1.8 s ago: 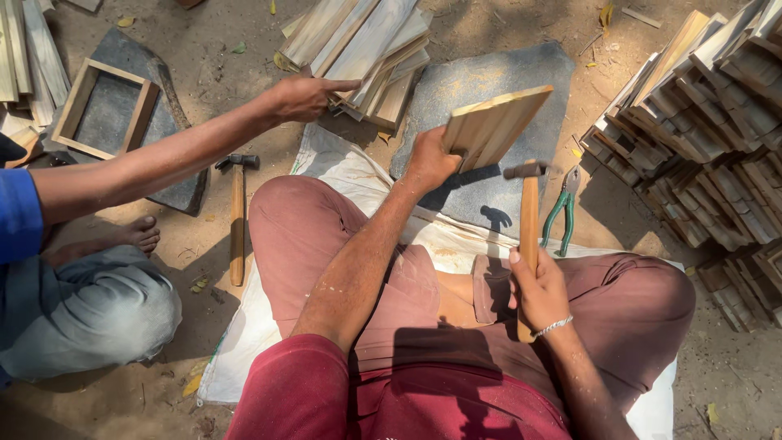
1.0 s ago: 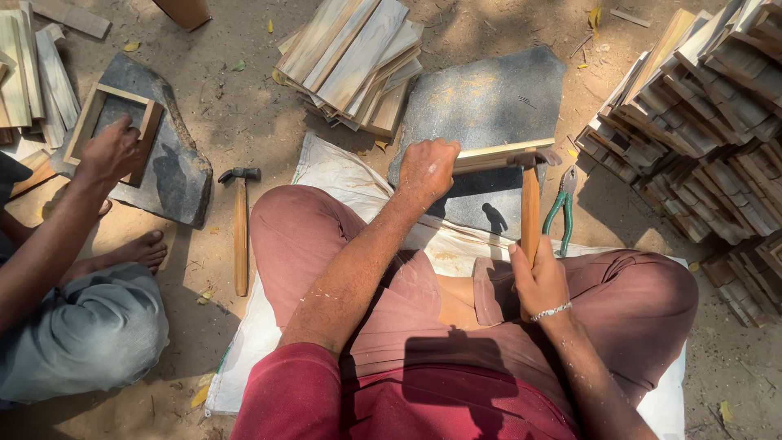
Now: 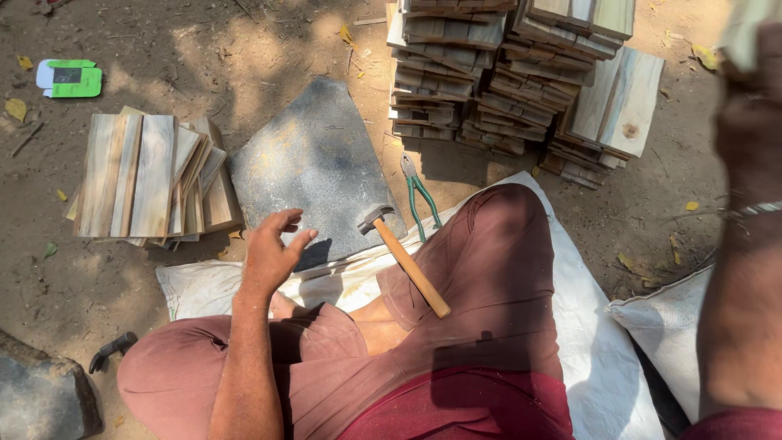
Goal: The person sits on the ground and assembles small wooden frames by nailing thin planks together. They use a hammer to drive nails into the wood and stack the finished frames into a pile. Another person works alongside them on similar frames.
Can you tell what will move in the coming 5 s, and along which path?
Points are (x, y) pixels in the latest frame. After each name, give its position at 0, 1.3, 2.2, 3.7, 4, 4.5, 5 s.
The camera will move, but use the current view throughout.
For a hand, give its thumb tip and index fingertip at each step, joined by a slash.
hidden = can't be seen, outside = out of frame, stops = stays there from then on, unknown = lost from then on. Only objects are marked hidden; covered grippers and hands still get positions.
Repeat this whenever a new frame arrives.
pale nailed wooden panel: (750, 34) (680, 131) (638, 227) stops
bundle of wooden panels with pale knotted top: (617, 101) (617, 101) (617, 101) outside outside outside outside
left hand: (315, 234)/(301, 213) (317, 240)/(301, 221) (320, 244)/(305, 222) (364, 111)/(339, 67) outside outside outside
right hand: (684, 84)/(694, 79) (590, 182)/(658, 165) (637, 189)/(661, 195) outside outside/(729, 6) outside outside

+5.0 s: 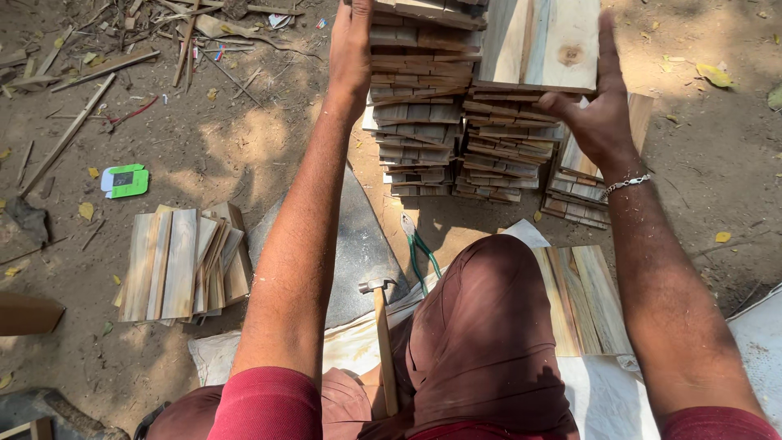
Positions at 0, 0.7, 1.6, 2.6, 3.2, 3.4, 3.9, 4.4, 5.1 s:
bundle of wooden panels with pale knotted top: (540, 46) (556, 77) stops
bundle of wooden panels with orange-brown top: (599, 159) (599, 159) (599, 159) (632, 160) (649, 194) (645, 207) (629, 205) (736, 128) outside
left hand: (360, 1)/outside (353, 10)/(357, 4) (344, 51)/(342, 29) (299, 312)/(287, 296) (298, 315)/(288, 295) (299, 315)/(289, 296) (300, 315)/(289, 295) (285, 98)/(284, 71) outside
right hand: (553, 92)/(604, 25) (502, 0)/(491, 9) (617, 66)/(603, 53) (628, 192)/(649, 201) (637, 230)/(643, 242) (646, 233)/(642, 240) (640, 232)/(642, 239) outside/(774, 151) outside

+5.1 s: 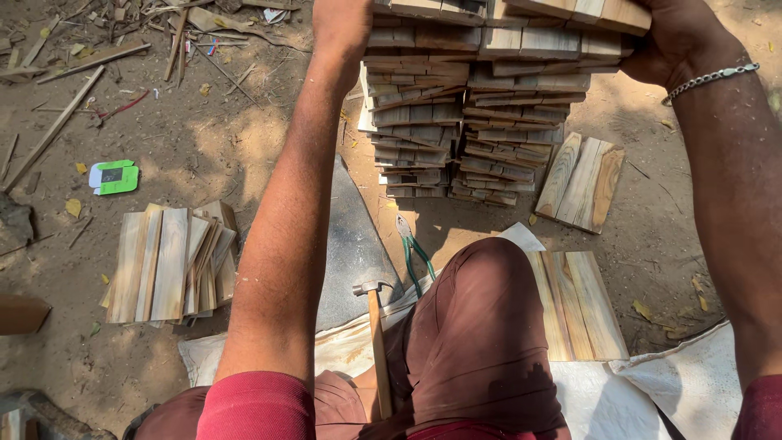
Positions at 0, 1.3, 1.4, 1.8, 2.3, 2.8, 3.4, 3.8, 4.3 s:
pale nailed wooden panel: (575, 306) (575, 306) (575, 306) (575, 306) (575, 306) (575, 306) (579, 318) (583, 312) (603, 207)
bundle of wooden panels with orange-brown top: (568, 22) (574, 65) (574, 65) (574, 65) (574, 65) (574, 65) hidden hidden hidden
dark-grained wooden panel: (580, 182) (592, 190) (584, 186) (627, 178) (606, 114) (572, 8) hidden hidden hidden
left hand: outside/(366, 1) (300, 318)/(278, 293) (298, 318)/(276, 294) (283, 325)/(262, 301) (296, 310)/(276, 284) (289, 321)/(272, 299) (310, 340)/(293, 311) (312, 348)/(294, 320) (315, 351)/(299, 325)
right hand: outside (573, 210)/(623, 207) (569, 208)/(594, 212) (654, 188)/(650, 199) (724, 30)/(724, 41) outside (546, 339)/(595, 303) (552, 334)/(597, 303) (579, 226)/(614, 213)

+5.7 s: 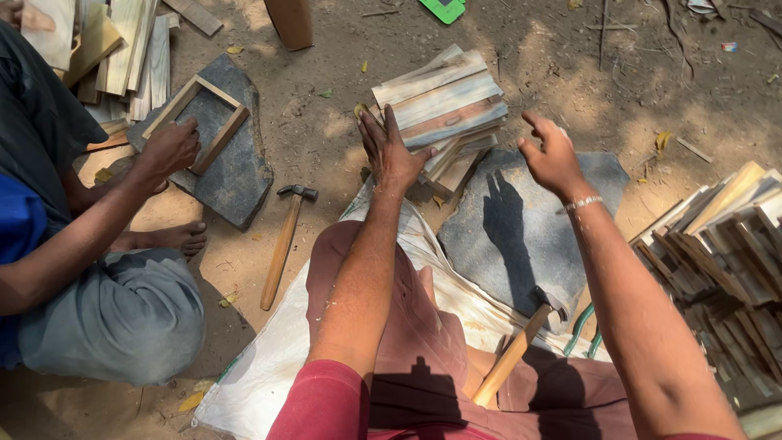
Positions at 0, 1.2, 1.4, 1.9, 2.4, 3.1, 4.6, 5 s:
thin plank with reddish streak: (455, 125) (457, 132) (507, 176) (549, 257) (552, 256) (543, 265) (552, 253) (550, 256)
thin pale plank: (445, 101) (450, 108) (507, 147) (557, 235) (561, 233) (554, 243) (561, 235) (561, 235)
thin pale plank with dark grain: (430, 78) (442, 83) (506, 117) (562, 211) (565, 211) (560, 219) (559, 210) (559, 210)
left hand: (435, 153)/(384, 106) (444, 153)/(396, 104) (479, 188)/(451, 123) (528, 260)/(514, 203) (524, 262)/(516, 197) (519, 269)/(507, 207) (508, 244)/(501, 230) (507, 247)/(502, 224)
right hand: (520, 143)/(526, 114) (497, 102)/(510, 70) (549, 163)/(569, 130) (575, 266)/(607, 237) (564, 281)/(603, 242) (555, 286)/(590, 248) (587, 278)/(601, 267) (587, 280)/(602, 268)

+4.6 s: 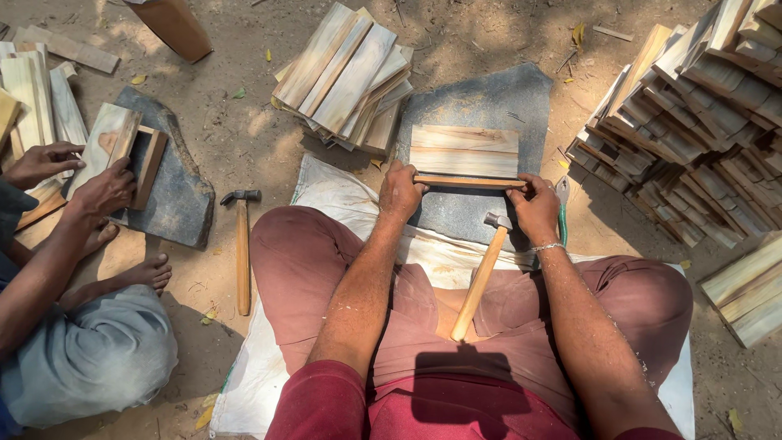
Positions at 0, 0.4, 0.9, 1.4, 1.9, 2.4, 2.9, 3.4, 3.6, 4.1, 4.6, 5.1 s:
claw hammer with wooden handle: (481, 276) (481, 276) (481, 276) (481, 276) (481, 276) (481, 281) (521, 289) (550, 270) (552, 255) (515, 242) (521, 240) (520, 233)
left hand: (427, 189)/(416, 178) (425, 191)/(413, 172) (424, 191)/(416, 184) (417, 192)/(412, 183) (430, 208)/(421, 177) (495, 134)/(494, 126) (524, 109)/(526, 111) (521, 107)/(530, 99) (486, 139)/(489, 135) (467, 183)/(466, 184) stops
right hand: (510, 193)/(520, 179) (510, 195)/(520, 179) (526, 184)/(524, 175) (510, 189)/(514, 186) (517, 191)/(526, 180) (489, 247)/(518, 232) (528, 247)/(551, 229) (552, 244)/(566, 229) (547, 241)/(550, 229) (508, 240)/(519, 218) (510, 238)/(519, 240) (504, 235)/(516, 240)

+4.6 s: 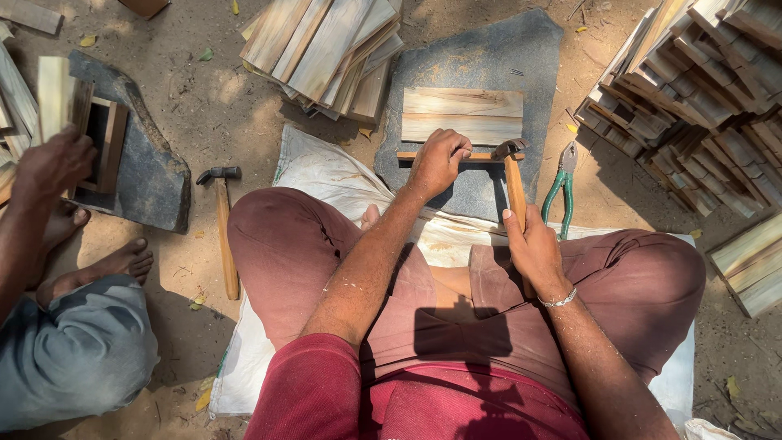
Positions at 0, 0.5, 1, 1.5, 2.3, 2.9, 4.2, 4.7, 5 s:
claw hammer with wooden handle: (518, 210) (516, 203) (514, 198) (519, 198) (505, 191) (494, 193) (558, 157) (537, 165) (530, 167)
thin plank with reddish streak: (462, 156) (461, 152) (461, 157) (460, 150) (460, 153) (455, 174) (464, 185) stops
thin pale plank: (463, 127) (463, 127) (463, 127) (463, 127) (463, 127) (463, 127) (474, 159) (465, 152) (465, 150)
left hand: (465, 151)/(465, 153) (468, 154)/(466, 152) (466, 152)/(466, 151) (465, 153)/(463, 153) (461, 157)/(465, 134) (462, 180)/(455, 151) (426, 151)/(409, 137) (422, 172)/(410, 148) (424, 171)/(411, 141)
right hand: (508, 213)/(517, 213) (502, 211)/(515, 216) (505, 207)/(520, 213) (502, 210)/(518, 214) (502, 209)/(520, 215) (488, 207)/(501, 177) (528, 167)/(542, 159) (515, 178)/(533, 168) (509, 181)/(530, 168)

